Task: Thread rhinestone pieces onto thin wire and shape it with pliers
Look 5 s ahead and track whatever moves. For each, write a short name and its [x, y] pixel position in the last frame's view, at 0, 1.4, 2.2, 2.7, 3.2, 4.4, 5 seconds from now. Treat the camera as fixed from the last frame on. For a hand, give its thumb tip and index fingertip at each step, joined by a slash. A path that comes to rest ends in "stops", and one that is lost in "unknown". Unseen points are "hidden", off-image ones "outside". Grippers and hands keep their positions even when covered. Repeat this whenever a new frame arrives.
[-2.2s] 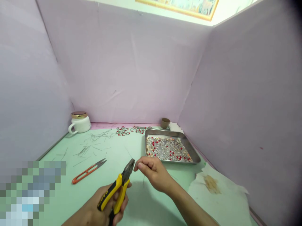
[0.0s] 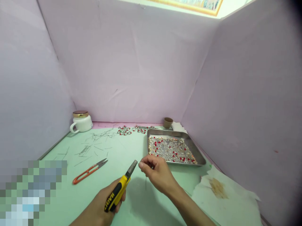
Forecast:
yellow and black pliers: [123, 183] [134, 198] [122, 180] [132, 196] [134, 199] [134, 201] [133, 204]
thin metal wire: [139, 165] [144, 174] [152, 187] [159, 181] [158, 184] [151, 190] [151, 192]
left hand: [116, 209]/[122, 202] outside/[136, 209] [104, 214]/[127, 177] outside/[137, 201] outside/[141, 206] outside/[135, 200] outside/[136, 196]
right hand: [141, 164]/[140, 170] [143, 156]/[141, 163] [156, 183]/[154, 184] [163, 178]/[162, 178] [159, 189]/[157, 187] [154, 190]/[150, 196] [155, 190]/[150, 196]

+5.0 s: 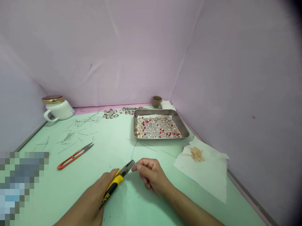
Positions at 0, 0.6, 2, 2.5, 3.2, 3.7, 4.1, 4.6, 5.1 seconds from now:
left hand: [103, 201]/[120, 173] [104, 189]/[118, 169] [103, 218]/[123, 191] unknown
right hand: [137, 165]/[133, 171] [138, 165]/[136, 171] [137, 164]/[138, 170] [137, 167]/[137, 172] [137, 167]/[138, 172] [137, 163]/[137, 171] [138, 165]/[140, 170] stops

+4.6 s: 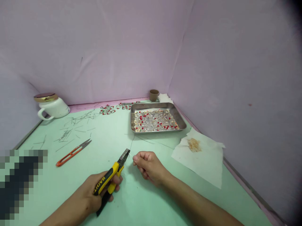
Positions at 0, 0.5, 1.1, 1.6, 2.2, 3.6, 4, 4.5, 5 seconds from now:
yellow and black pliers: [115, 169] [115, 168] [105, 139] [105, 142] stops
thin metal wire: [132, 158] [133, 156] [137, 157] [141, 150] [142, 145] [128, 168] [125, 170] [122, 173] [125, 172]
thin metal wire: [134, 136] [134, 136] [134, 136] [125, 139] [113, 143] [121, 171] [116, 170] stops
left hand: [104, 203]/[118, 182] [100, 200]/[115, 184] [108, 148]/[106, 142] [131, 149]/[129, 151] [105, 159]/[106, 165] [126, 169]/[124, 169] [121, 163]/[119, 174] [120, 166]/[117, 174] [118, 167]/[116, 169]
right hand: [133, 156]/[136, 164] [134, 156]/[136, 164] [139, 154]/[138, 158] [144, 148]/[142, 154] [143, 145]/[143, 149] [122, 169]/[127, 171] [120, 173]/[125, 170] [120, 176]/[125, 174] [123, 177]/[124, 179]

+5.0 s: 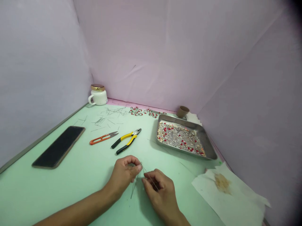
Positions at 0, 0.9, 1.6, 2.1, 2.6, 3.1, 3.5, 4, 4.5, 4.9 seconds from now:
thin metal wire: [146, 175] [143, 174] [143, 187] [145, 184] [143, 181] [147, 171] [150, 164] [145, 167] [142, 171] [142, 172]
thin metal wire: [139, 169] [139, 170] [141, 188] [142, 185] [137, 182] [139, 170] [141, 162] [140, 165] [141, 166] [142, 167]
left hand: [142, 167]/[139, 168] [138, 167]/[138, 173] [137, 188]/[138, 193] [134, 191]/[139, 192] [134, 166]/[141, 164] [132, 153]/[132, 156] [144, 163]/[143, 161] [140, 163]/[138, 170] [139, 164]/[136, 169] [140, 162]/[134, 170]
right hand: [144, 179]/[143, 180] [147, 178]/[144, 178] [144, 190]/[146, 185] [145, 185]/[148, 189] [145, 184]/[148, 190] unknown

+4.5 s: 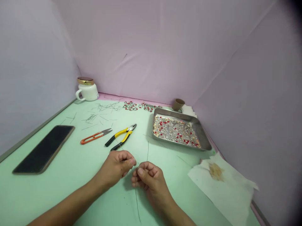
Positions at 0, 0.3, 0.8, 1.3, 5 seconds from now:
thin metal wire: [138, 169] [138, 170] [152, 161] [156, 159] [157, 160]
thin metal wire: [136, 166] [136, 166] [146, 152] [150, 153] [151, 152]
left hand: [135, 162]/[132, 168] [136, 160]/[129, 169] [127, 148]/[124, 136] [118, 150]/[119, 147] unknown
right hand: [139, 170]/[139, 171] [138, 168]/[138, 170] [152, 158]/[152, 163] [156, 156]/[156, 163] [159, 158]/[158, 162]

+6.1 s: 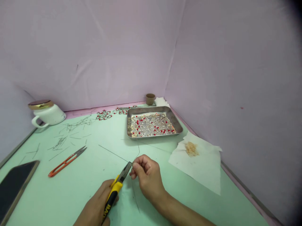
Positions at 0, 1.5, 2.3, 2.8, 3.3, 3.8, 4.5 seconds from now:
yellow and black pliers: [117, 185] [101, 149] [98, 146] stops
thin metal wire: [133, 164] [132, 162] [119, 204] [114, 198] [112, 189] [120, 187] [128, 169]
thin metal wire: [125, 159] hidden [115, 210] [112, 190] [109, 182] [117, 180] [120, 166]
left hand: [105, 214]/[122, 189] [103, 158]/[102, 152] [121, 204]/[116, 211] [117, 186]/[115, 191] [114, 176]/[112, 181] [116, 181]/[121, 172] [95, 158]/[95, 154]
right hand: [134, 164]/[134, 168] [133, 163]/[134, 164] [122, 199]/[124, 195] [125, 192]/[128, 191] [131, 164]/[130, 167] [121, 182]/[122, 177] [129, 164]/[131, 168]

